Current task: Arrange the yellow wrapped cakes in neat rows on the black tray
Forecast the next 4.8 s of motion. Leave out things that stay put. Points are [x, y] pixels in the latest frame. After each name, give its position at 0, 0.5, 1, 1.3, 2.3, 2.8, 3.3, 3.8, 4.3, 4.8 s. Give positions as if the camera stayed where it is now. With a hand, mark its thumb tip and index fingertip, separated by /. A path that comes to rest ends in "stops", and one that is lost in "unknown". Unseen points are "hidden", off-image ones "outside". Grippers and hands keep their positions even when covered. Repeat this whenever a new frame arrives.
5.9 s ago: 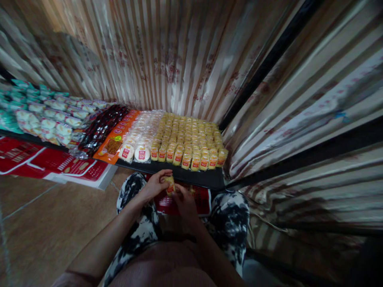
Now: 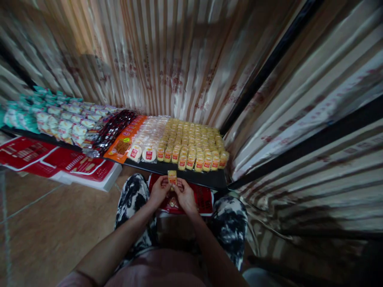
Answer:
yellow wrapped cake: [172, 177] [172, 161] [176, 161] stops
yellow wrapped cake: hidden hidden hidden hidden hidden hidden hidden [175, 195] [185, 183] [220, 169]
left hand: [172, 183]/[170, 179] [168, 164]/[168, 159] [172, 162]/[172, 159] [174, 162]/[175, 162] [179, 186]/[178, 187] [179, 193]/[179, 195] unknown
right hand: [173, 185]/[174, 180] [177, 176]/[174, 167] [181, 175]/[179, 166] [183, 174]/[181, 164] unknown

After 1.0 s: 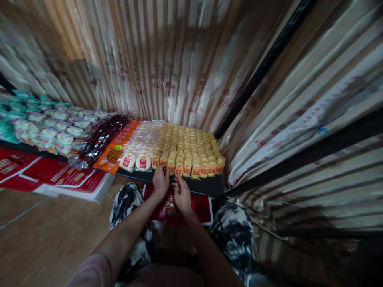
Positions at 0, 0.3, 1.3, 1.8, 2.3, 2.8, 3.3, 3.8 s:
yellow wrapped cake: hidden hidden hidden hidden hidden [171, 205] [182, 193] [216, 176]
left hand: [167, 170]/[166, 167] [169, 170]/[170, 170] [175, 194]/[174, 195] [175, 201]/[175, 203] unknown

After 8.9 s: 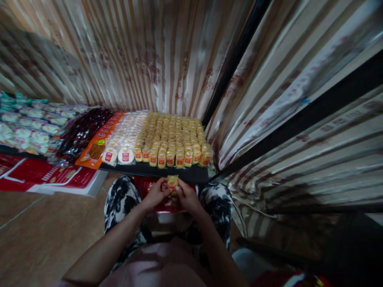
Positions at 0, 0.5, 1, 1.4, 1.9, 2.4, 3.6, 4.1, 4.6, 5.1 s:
yellow wrapped cake: [173, 182] [197, 164] [199, 161] stops
left hand: [174, 189]/[172, 184] [193, 172]/[193, 166] [197, 167]/[195, 160] [194, 171]/[198, 166] [195, 172]/[197, 164] [194, 172]/[198, 164] [168, 183]/[168, 183] unknown
right hand: [178, 187]/[173, 178] [198, 183]/[199, 172] [199, 178]/[200, 167] [194, 177]/[198, 167] stops

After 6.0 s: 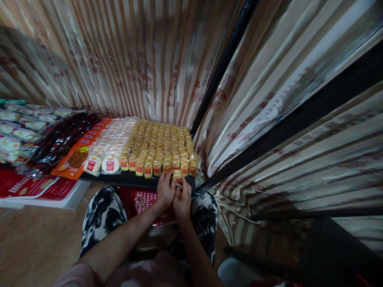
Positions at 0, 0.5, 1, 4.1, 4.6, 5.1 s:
yellow wrapped cake: hidden hidden hidden [146, 199] [150, 207] [163, 197]
left hand: [173, 179]/[174, 172] [169, 179]/[172, 172] [172, 182]/[176, 174] [146, 202]/[145, 196] [147, 214]/[147, 205] [160, 206]/[157, 198]
right hand: [180, 187]/[181, 176] [177, 185]/[180, 174] [178, 186]/[177, 175] [158, 197]/[154, 195] [159, 201]/[156, 194] [171, 196]/[178, 186]

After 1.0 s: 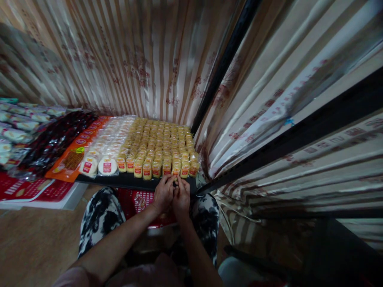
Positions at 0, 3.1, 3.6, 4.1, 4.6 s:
yellow wrapped cake: hidden [145, 201] [149, 209] [162, 200] [181, 189]
left hand: [172, 184]/[176, 175] [145, 203]/[144, 197] [145, 218]/[146, 208] [159, 209]/[156, 201] [178, 195]/[175, 191]
right hand: [178, 188]/[177, 176] [158, 198]/[153, 196] [159, 204]/[155, 196] [171, 200]/[178, 188] [181, 197]/[185, 185]

